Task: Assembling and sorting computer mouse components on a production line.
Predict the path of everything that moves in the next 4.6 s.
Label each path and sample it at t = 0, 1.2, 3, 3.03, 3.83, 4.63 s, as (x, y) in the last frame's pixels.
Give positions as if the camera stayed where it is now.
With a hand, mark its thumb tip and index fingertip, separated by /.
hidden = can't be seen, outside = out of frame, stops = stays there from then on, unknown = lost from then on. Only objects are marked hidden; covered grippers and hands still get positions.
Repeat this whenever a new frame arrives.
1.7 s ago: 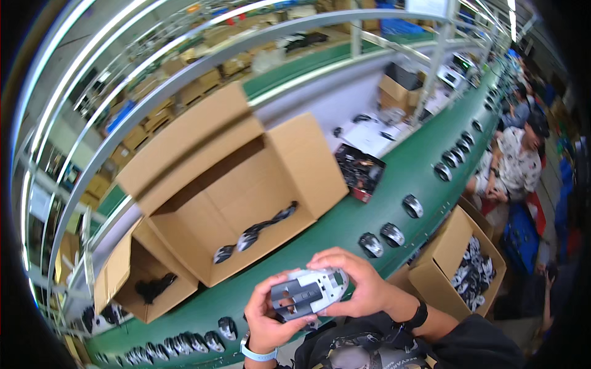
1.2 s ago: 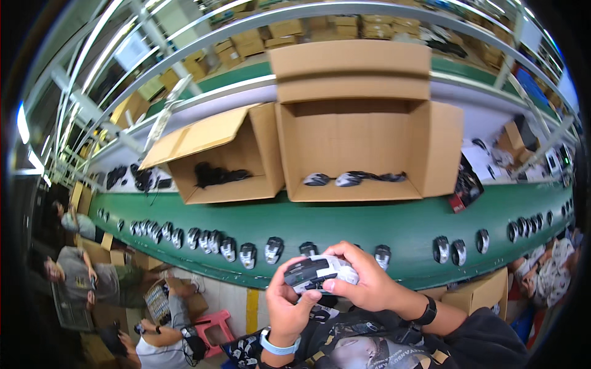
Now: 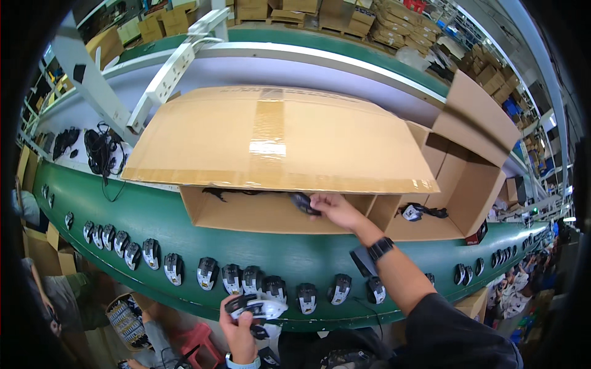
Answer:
black and silver mouse shell: (256, 307) (503, 327) (468, 336) (474, 328) (442, 283) (499, 290)
black and silver mouse shell: (260, 332) (497, 343) hidden hidden (450, 306) (480, 317)
black mouse side panel: (304, 203) (506, 329) hidden hidden hidden hidden
black mouse side panel: hidden hidden hidden hidden (429, 210) (516, 282)
left hand: (248, 312)/(238, 300) (502, 335)/(501, 320) (457, 348)/(459, 319) (462, 340)/(464, 310) (444, 288)/(438, 287) (483, 279)/(481, 287)
right hand: (312, 206)/(308, 202) (507, 328)/(509, 320) (469, 342)/(488, 321) (475, 333)/(495, 314) (434, 212)/(433, 205) (513, 297)/(517, 281)

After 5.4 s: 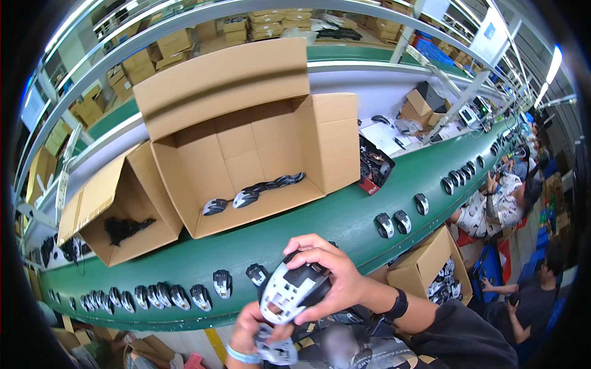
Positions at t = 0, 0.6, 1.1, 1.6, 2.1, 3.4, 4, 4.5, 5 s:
black and silver mouse shell: (293, 290) (344, 253) (413, 209) (407, 223) hidden hidden hidden hidden hidden
black and silver mouse shell: (275, 349) (347, 302) (369, 276) (383, 259) (392, 246) hidden (372, 196) (414, 171) (417, 236)
black mouse side panel: (316, 294) (351, 271) hidden hidden hidden hidden hidden hidden hidden
small black mouse button piece: hidden hidden hidden hidden hidden (363, 121) (378, 124) (416, 165) (438, 226)
left hand: (244, 320)/(283, 316) (319, 280)/(320, 262) (418, 233)/(386, 203) (403, 235)/(400, 223) (394, 233)/(392, 234) (372, 248)/(360, 245) (377, 195)/(356, 189) (423, 184)/(403, 157) (406, 226)/(417, 215)
right hand: (301, 319)/(291, 265) (361, 275)/(354, 222) (422, 220)/(414, 188) (413, 234)/(403, 218) (451, 287)/(459, 287) (360, 128)/(360, 125) (380, 128)/(377, 122) (419, 178)/(416, 159) (439, 231)/(440, 224)

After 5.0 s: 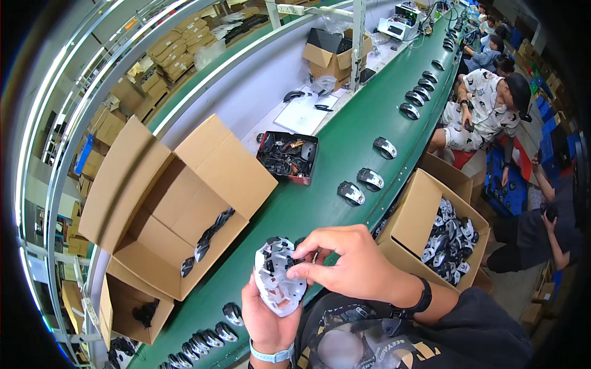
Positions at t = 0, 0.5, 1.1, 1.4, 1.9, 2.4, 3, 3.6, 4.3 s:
black and silver mouse shell: (279, 276) (269, 326) (254, 324) (261, 311) (247, 320) (231, 338) (234, 326) (244, 302) (272, 295)
small black mouse button piece: (295, 262) (271, 326) (255, 322) (261, 320) (243, 325) (230, 338) (232, 323) (240, 298) hidden
left hand: (253, 274)/(272, 250) (265, 350)/(254, 304) (272, 333)/(235, 313) (267, 323)/(251, 303) (252, 330)/(236, 312) (236, 337)/(222, 326) (235, 330)/(226, 319) (245, 309)/(232, 300) (281, 306)/(254, 300)
right hand: (297, 268)/(299, 257) (279, 323)/(279, 316) (269, 324)/(263, 317) (288, 324)/(272, 314) (279, 336)/(258, 324) (232, 338)/(226, 315) (231, 329)/(215, 297) (255, 302)/(210, 258) (274, 276)/(243, 268)

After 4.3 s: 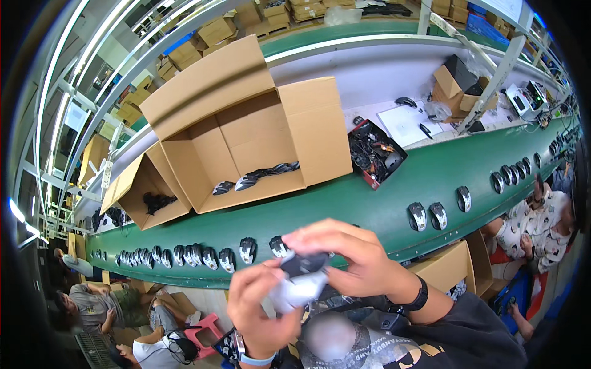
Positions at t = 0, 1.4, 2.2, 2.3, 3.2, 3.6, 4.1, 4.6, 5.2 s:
black and silver mouse shell: (301, 280) (217, 236) (203, 224) (206, 223) (285, 240) (347, 258) (365, 277) (266, 320) (274, 344)
black mouse side panel: (288, 167) (288, 167) (271, 161) (273, 161) (305, 235) (367, 264) (357, 299) (248, 337) (272, 347)
left hand: (298, 290)/(282, 274) (214, 251)/(222, 227) (206, 231)/(204, 220) (210, 228)/(208, 218) (276, 249)/(292, 227) (361, 291)/(348, 239) (317, 296)/(332, 257) (218, 297)/(250, 266) (254, 335)/(257, 332)
right hand: (314, 264)/(297, 245) (229, 238)/(223, 216) (271, 160)/(277, 156) (275, 160)/(280, 156) (309, 261)/(312, 233) (367, 283)/(367, 248) (367, 312)/(398, 265) (253, 357)/(280, 320) (248, 355)/(302, 311)

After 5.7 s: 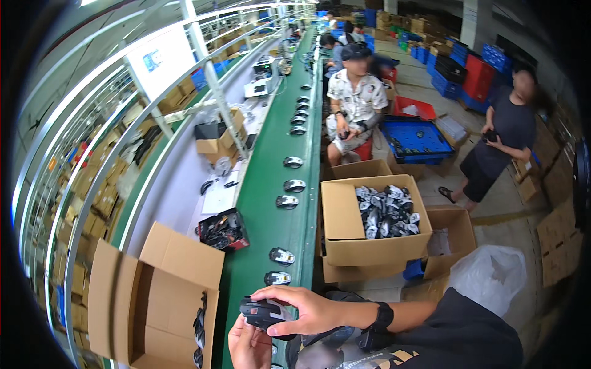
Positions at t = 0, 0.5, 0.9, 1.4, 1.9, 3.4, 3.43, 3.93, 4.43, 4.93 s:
black and silver mouse shell: (266, 315) (279, 300) (265, 300) (262, 285) (278, 221) hidden hidden hidden hidden hidden
curved black mouse side panel: (231, 184) (231, 184) (231, 184) (231, 184) (231, 184) (216, 188) (215, 187) (228, 185) (247, 217) (264, 301)
left hand: (248, 323)/(256, 309) (258, 310)/(265, 302) (242, 311)/(252, 296) (240, 300)/(242, 282) (257, 240)/(260, 238) (248, 257)/(248, 256) (247, 255)/(247, 254) (226, 201)/(214, 203) (239, 244)/(222, 248) (280, 331)/(236, 333)
right hand: (272, 330)/(255, 299) (279, 318)/(271, 284) (274, 327)/(256, 279) (278, 308)/(272, 259) (286, 229)/(287, 209) (222, 186)/(221, 189) (221, 187)/(219, 190) (234, 182)/(230, 172) (256, 226)/(257, 199) (282, 293)/(276, 254)

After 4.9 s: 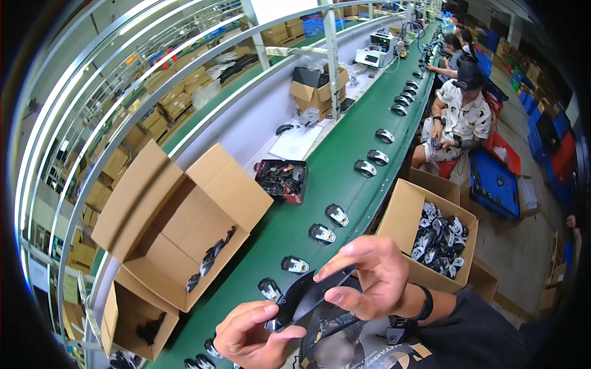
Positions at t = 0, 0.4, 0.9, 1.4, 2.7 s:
curved black mouse side panel: (307, 296) (281, 338) (298, 311) (298, 229) (273, 205)
left hand: (302, 332)/(254, 307) (277, 352)/(237, 347) (256, 321)/(242, 315) (263, 245)/(254, 249) (269, 232)/(249, 220)
right hand: (329, 294)/(350, 254) (305, 328)/(316, 309) (311, 321)/(320, 297) (306, 250)/(307, 220) (290, 204)/(290, 196)

